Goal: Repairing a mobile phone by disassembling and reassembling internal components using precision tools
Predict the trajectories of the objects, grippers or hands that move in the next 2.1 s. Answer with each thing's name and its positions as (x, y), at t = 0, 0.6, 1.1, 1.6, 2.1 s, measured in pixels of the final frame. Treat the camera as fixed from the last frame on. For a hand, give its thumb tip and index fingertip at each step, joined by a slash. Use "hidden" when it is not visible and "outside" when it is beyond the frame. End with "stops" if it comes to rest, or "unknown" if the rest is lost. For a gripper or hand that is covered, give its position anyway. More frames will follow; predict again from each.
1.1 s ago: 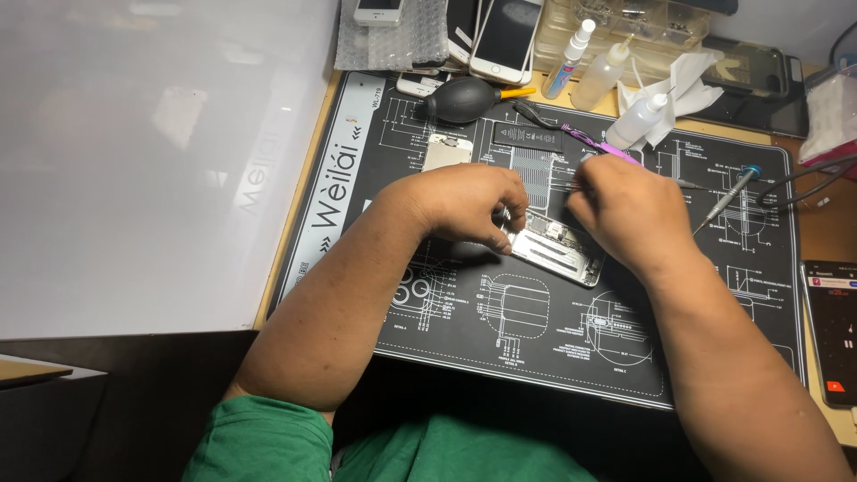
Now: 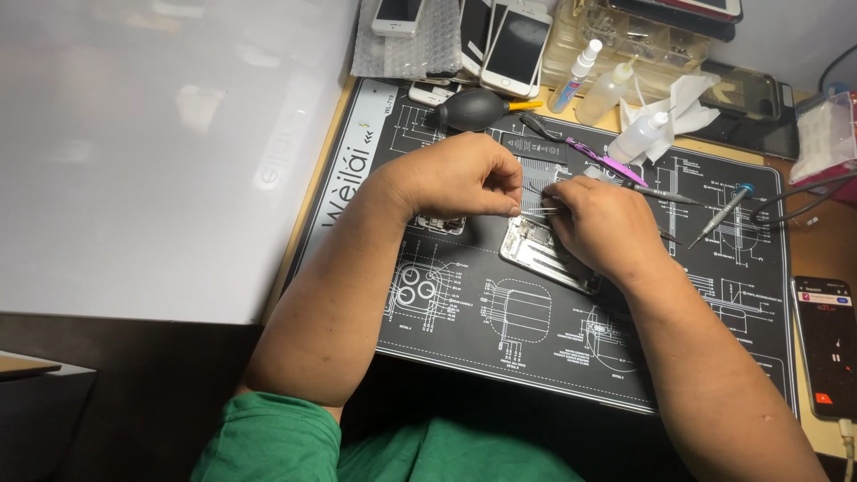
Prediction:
black tweezers: (544, 204) (609, 211) (624, 216) (612, 232) (618, 260)
left hand: (515, 210)/(514, 210) (510, 262)/(530, 216) (501, 266)/(530, 218) (502, 275)/(524, 225) (501, 275)/(523, 226)
right hand: (556, 216)/(555, 197) (621, 228)/(616, 189) (625, 229)/(615, 202) (615, 242)/(612, 227) (621, 225)/(627, 219)

